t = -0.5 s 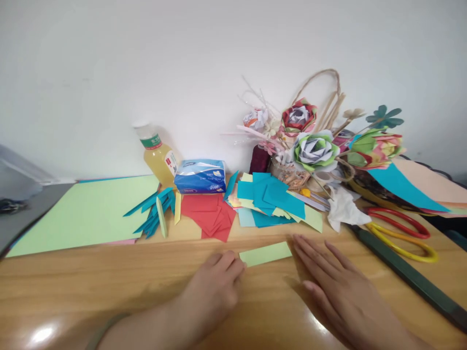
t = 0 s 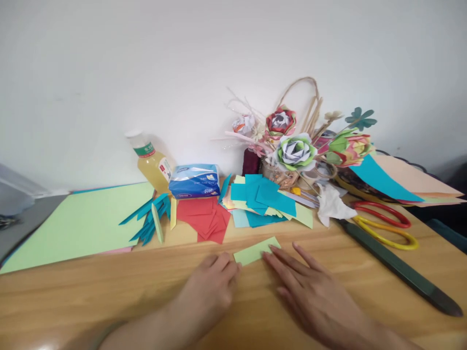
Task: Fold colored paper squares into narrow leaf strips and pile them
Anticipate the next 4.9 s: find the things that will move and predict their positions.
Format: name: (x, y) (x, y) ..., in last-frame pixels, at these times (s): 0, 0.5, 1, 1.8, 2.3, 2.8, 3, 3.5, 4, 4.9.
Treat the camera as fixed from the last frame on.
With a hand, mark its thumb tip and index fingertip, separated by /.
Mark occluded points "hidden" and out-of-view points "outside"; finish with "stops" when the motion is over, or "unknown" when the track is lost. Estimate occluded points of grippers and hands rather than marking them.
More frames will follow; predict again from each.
small light green folded paper: (257, 252) (260, 257) (251, 253) (254, 240) (258, 218) (260, 233) (253, 235) (257, 251) stops
left hand: (234, 278)/(240, 268) (246, 276)/(245, 271) (242, 253)/(245, 258) (242, 235)/(244, 239) (241, 216)/(240, 212) (266, 248)/(267, 229) (263, 245)/(262, 239) (259, 257)/(267, 244) (238, 260)/(244, 264) (238, 285)/(242, 285)
right hand: (282, 282)/(265, 257) (275, 261)/(263, 250) (261, 255)/(252, 254) (276, 234)/(269, 227) (268, 228)/(268, 234) (260, 251)/(257, 263) (263, 242)/(262, 248) (277, 258)/(261, 257) (266, 259)/(261, 263) (255, 266)/(261, 274)

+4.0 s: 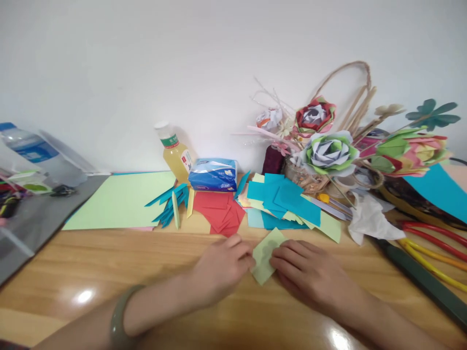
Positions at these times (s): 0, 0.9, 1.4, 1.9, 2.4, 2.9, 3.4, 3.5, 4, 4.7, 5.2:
small light green folded paper: (267, 257) (265, 255) (265, 253) (266, 253) (266, 253) (265, 253) (266, 254) (264, 250) (270, 280) (274, 289) (272, 291)
left hand: (247, 260)/(253, 265) (244, 284)/(248, 285) (242, 287)/(248, 288) (246, 287)/(255, 277) (249, 287)/(253, 281) (248, 283)/(252, 281) (246, 276)/(246, 277) (243, 267)/(244, 265) (247, 262)/(250, 257) (250, 267)/(255, 262) (249, 265)/(255, 262)
right hand: (277, 266)/(271, 268) (264, 270)/(270, 280) (264, 266)/(268, 277) (265, 267)/(270, 278) (267, 266)/(270, 277) (268, 268)/(269, 273) (277, 266)/(270, 265) (279, 270)/(264, 265) (270, 260)/(262, 254) (271, 254)/(269, 260) (269, 261)/(263, 262)

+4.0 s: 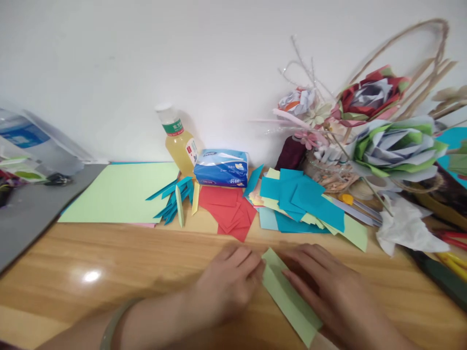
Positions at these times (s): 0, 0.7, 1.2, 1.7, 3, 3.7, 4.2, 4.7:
small light green folded paper: (289, 295) (294, 305) (291, 307) (291, 308) (289, 304) (293, 303) (282, 266) (280, 263)
left hand: (261, 270)/(263, 264) (265, 277)/(269, 270) (265, 275)/(270, 270) (265, 276)/(264, 276) (264, 278)/(268, 272) (260, 282)/(272, 272) (259, 285)/(273, 280) (261, 292)/(259, 293)
right hand: (290, 272)/(279, 263) (288, 262)/(286, 269) (286, 271)/(279, 271) (292, 277)/(281, 275) (288, 276)/(268, 264) (311, 272)/(302, 284) (295, 279)/(288, 284) (289, 286)/(287, 295)

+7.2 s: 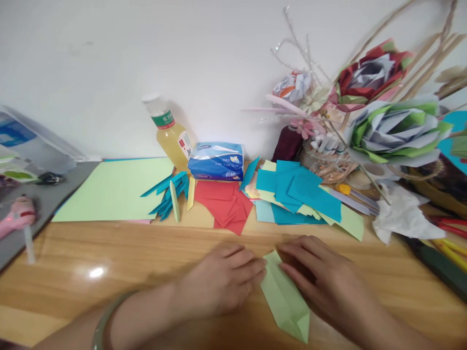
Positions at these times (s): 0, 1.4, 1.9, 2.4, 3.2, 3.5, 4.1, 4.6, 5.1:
small light green folded paper: (285, 296) (284, 299) (283, 300) (285, 302) (278, 272) (272, 259) (273, 259) (273, 253) (273, 252)
left hand: (257, 283)/(268, 272) (259, 290)/(258, 286) (266, 283)/(267, 277) (260, 291)/(275, 275) (251, 275)/(262, 262) (255, 270)/(257, 263) (255, 256)/(257, 266) (258, 260)/(258, 267) (253, 257)/(256, 264)
right hand: (287, 259)/(279, 252) (293, 279)/(277, 276) (293, 280)/(275, 277) (302, 280)/(276, 274) (321, 277)/(306, 276) (297, 276)/(291, 274) (293, 275)/(291, 274) (294, 262)/(295, 270) (292, 259)/(297, 271)

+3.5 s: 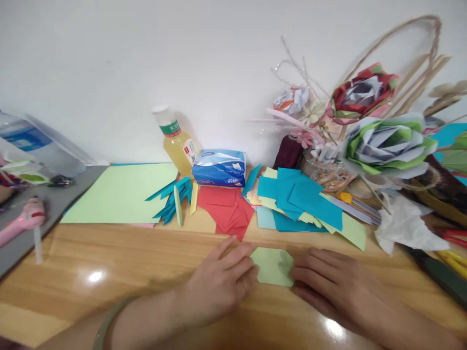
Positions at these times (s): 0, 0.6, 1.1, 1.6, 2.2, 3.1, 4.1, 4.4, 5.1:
left hand: (255, 278)/(257, 270) (256, 263)/(257, 273) (258, 267)/(258, 275) (254, 264)/(256, 272) (251, 262)/(253, 268) (249, 262)/(253, 269) (249, 269)/(276, 268) (268, 279)/(282, 277) (271, 277)/(284, 276)
right hand: (297, 284)/(291, 283) (293, 283)/(292, 283) (294, 270)/(296, 279) (293, 267)/(298, 279) (294, 265)/(299, 279) (292, 268)/(297, 280) (300, 267)/(301, 278) (297, 273)/(295, 277) (296, 268)/(293, 270)

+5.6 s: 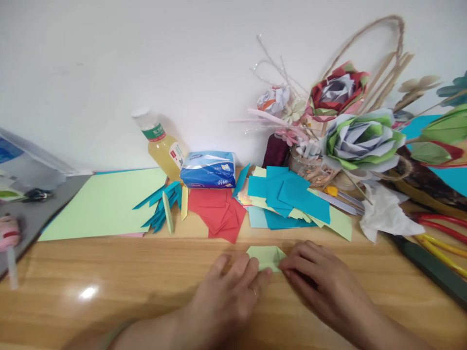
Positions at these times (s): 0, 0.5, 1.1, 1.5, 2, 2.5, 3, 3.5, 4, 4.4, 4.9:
small light green folded paper: (264, 258) (266, 257) (264, 263) (264, 262) (264, 261) (264, 262) (265, 262) (262, 270) (273, 276) (269, 274) (267, 270)
left hand: (258, 283)/(271, 269) (241, 270)/(256, 264) (253, 277)/(249, 271) (250, 269)/(248, 272) (263, 271)/(272, 273) (259, 285)/(272, 272) (243, 287)/(253, 277) (253, 282)/(255, 258) (254, 285)/(260, 278) (254, 293)/(255, 286) (252, 275)/(256, 281)
right hand: (288, 267)/(282, 274) (287, 268)/(286, 266) (284, 266)/(289, 276) (283, 263)/(289, 274) (284, 263)/(289, 274) (284, 264)/(287, 273) (295, 265)/(287, 270) (277, 320)/(255, 308) (295, 273)/(275, 253) (289, 280)/(280, 271) (288, 272)/(286, 279)

